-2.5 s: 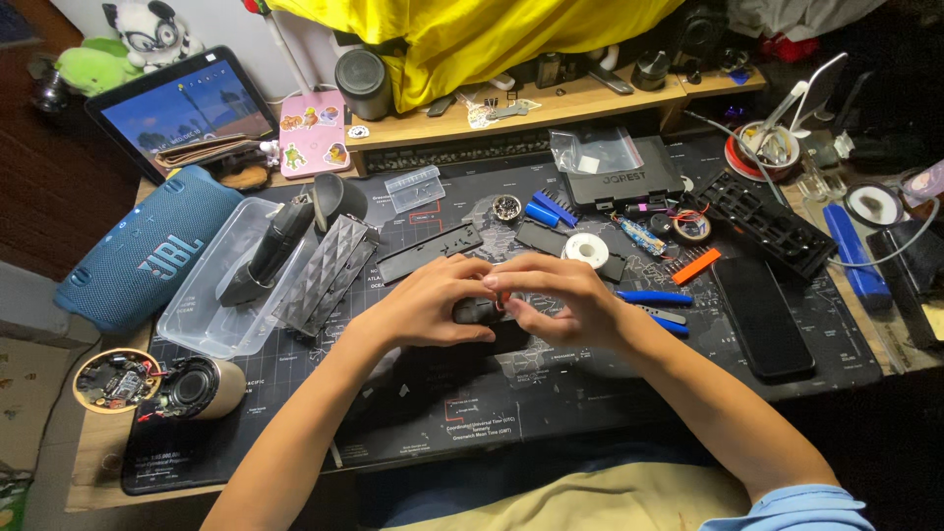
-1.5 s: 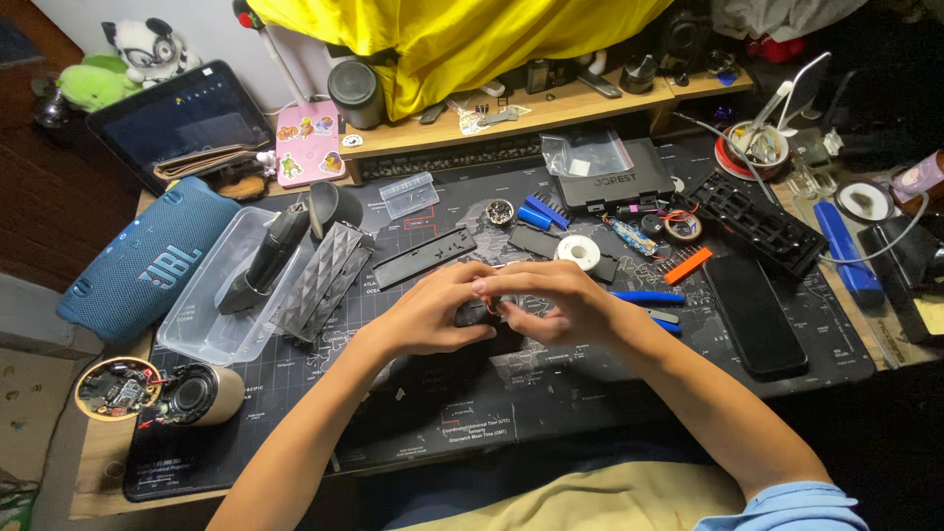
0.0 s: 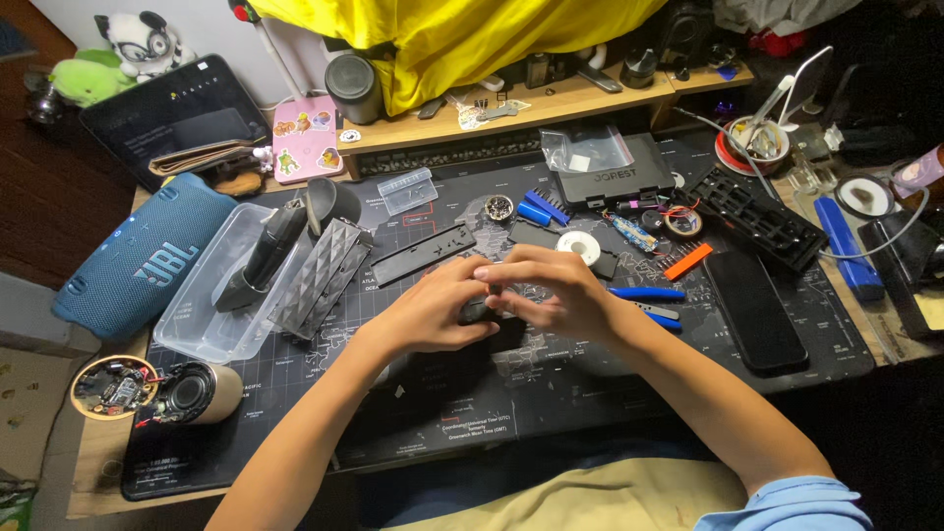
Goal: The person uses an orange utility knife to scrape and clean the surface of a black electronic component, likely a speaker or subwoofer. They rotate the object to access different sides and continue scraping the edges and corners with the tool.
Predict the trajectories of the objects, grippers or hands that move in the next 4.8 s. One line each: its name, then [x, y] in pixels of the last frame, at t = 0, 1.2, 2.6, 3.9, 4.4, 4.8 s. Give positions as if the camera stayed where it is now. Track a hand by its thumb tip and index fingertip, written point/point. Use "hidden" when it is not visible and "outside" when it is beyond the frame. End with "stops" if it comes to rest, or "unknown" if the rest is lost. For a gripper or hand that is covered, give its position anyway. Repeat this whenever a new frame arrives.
orange and black screwdriver-like tool: [493, 289] [492, 287] [494, 287] [590, 188] stops
left hand: [494, 331]/[485, 305] [495, 329]/[485, 304] [495, 330]/[484, 305] [483, 318]/[486, 267] [476, 276]/[506, 284] [475, 280]/[509, 286]
right hand: [493, 296]/[477, 275] [492, 295]/[472, 268] [497, 295]/[477, 267] [577, 196]/[626, 129] stops

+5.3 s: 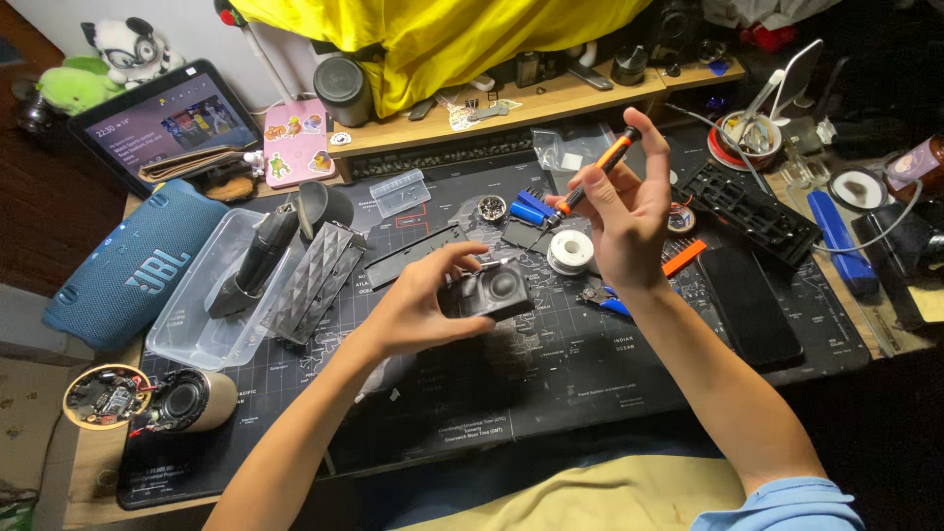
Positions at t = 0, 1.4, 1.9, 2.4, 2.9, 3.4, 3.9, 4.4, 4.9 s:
black rectangular speaker module: [475, 294] [469, 307] [469, 307] [475, 305] [469, 264] [514, 307] [512, 307] [505, 306] [504, 307]
orange and black screwdriver-like tool: [593, 176] [558, 204] [564, 196] [590, 183] [593, 189] [553, 232] [550, 230] [548, 254] [544, 256]
left hand: [492, 327]/[489, 244] [443, 246]/[439, 243] [445, 236]/[443, 219] [500, 335]/[506, 266] [470, 302]/[440, 229] [498, 341]/[477, 275] [498, 342]/[482, 275] [491, 333]/[472, 268] [490, 331]/[470, 268]
right hand: [593, 170]/[634, 115] [541, 210]/[593, 153] [553, 196]/[607, 142] [583, 181]/[637, 131] [565, 198]/[645, 130] [531, 252]/[587, 185] [535, 247]/[584, 185] [530, 273]/[570, 206] [524, 275]/[565, 204]

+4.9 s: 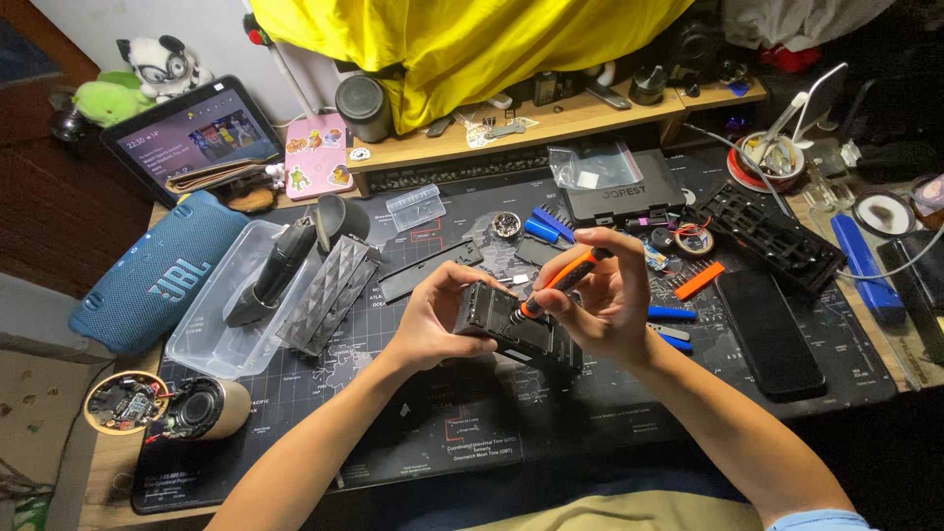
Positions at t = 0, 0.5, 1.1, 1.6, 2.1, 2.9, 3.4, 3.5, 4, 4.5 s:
black rectangular speaker module: [518, 329] [513, 327] [482, 317] [438, 307] stops
orange and black screwdriver-like tool: [561, 282] [562, 290] [550, 284] [516, 278] stops
left hand: [504, 353]/[485, 289] [500, 344]/[482, 282] [475, 302]/[463, 251] [453, 270]/[448, 217] [445, 266]/[445, 220] stops
right hand: [540, 301]/[583, 231] [537, 309]/[581, 250] [540, 281]/[556, 279] [531, 267]/[519, 297] [516, 278]/[512, 304] [516, 279]/[510, 297] stops

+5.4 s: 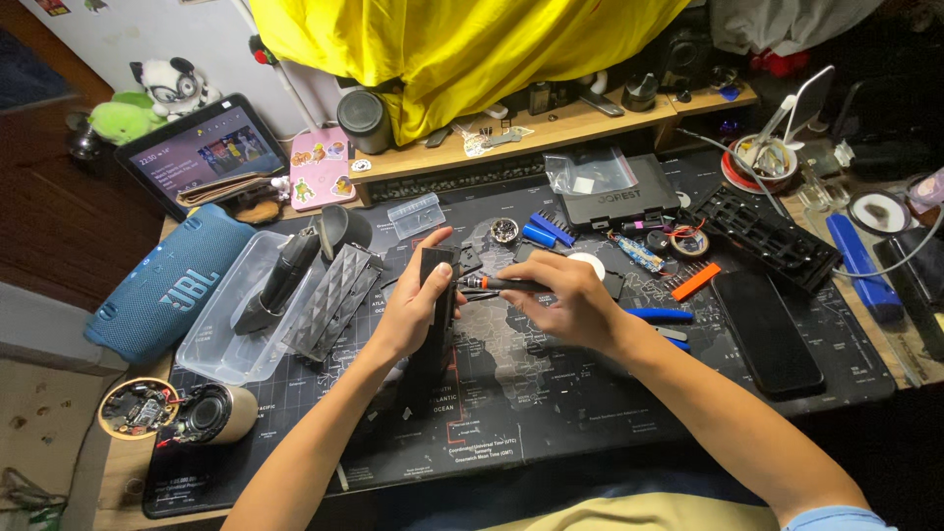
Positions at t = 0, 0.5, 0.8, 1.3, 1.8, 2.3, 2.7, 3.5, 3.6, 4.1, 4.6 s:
right hand: [502, 291]/[493, 276] [510, 281]/[508, 293] [505, 287]/[500, 278] [503, 284]/[496, 276] [503, 288]/[496, 276] [507, 282]/[498, 276] [501, 289]/[492, 275] [502, 287]/[493, 273] [504, 289]/[495, 274] [503, 284]/[496, 273] [507, 277]/[504, 281]

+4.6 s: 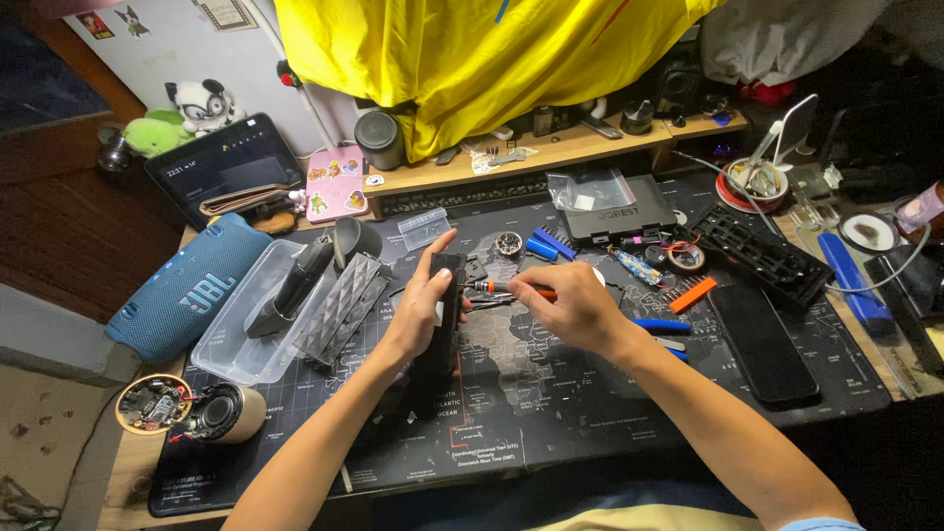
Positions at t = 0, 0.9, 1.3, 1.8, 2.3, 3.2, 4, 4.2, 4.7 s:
black rectangular speaker module: [441, 314] [441, 314] [441, 313] [449, 315] [456, 314] [391, 279] [361, 265] [352, 262] [313, 249]
orange and black screwdriver-like tool: [516, 291] [516, 288] [519, 278] [519, 241] [506, 246] [480, 236] [476, 249] [475, 252] [542, 205]
left hand: [447, 273]/[451, 235] [447, 271]/[454, 239] [445, 270]/[455, 241] [444, 270]/[453, 254] [460, 269]/[461, 250] [372, 230]/[384, 217] [327, 220]/[341, 203] [314, 220]/[332, 197] [254, 224]/[284, 197]
right hand: [511, 285]/[508, 290] [510, 290]/[498, 278] [515, 289]/[502, 277] [530, 271]/[499, 269] [473, 285]/[474, 279] [478, 273]/[483, 269] [471, 283]/[469, 277] [480, 273]/[459, 266] [533, 211]/[542, 196]

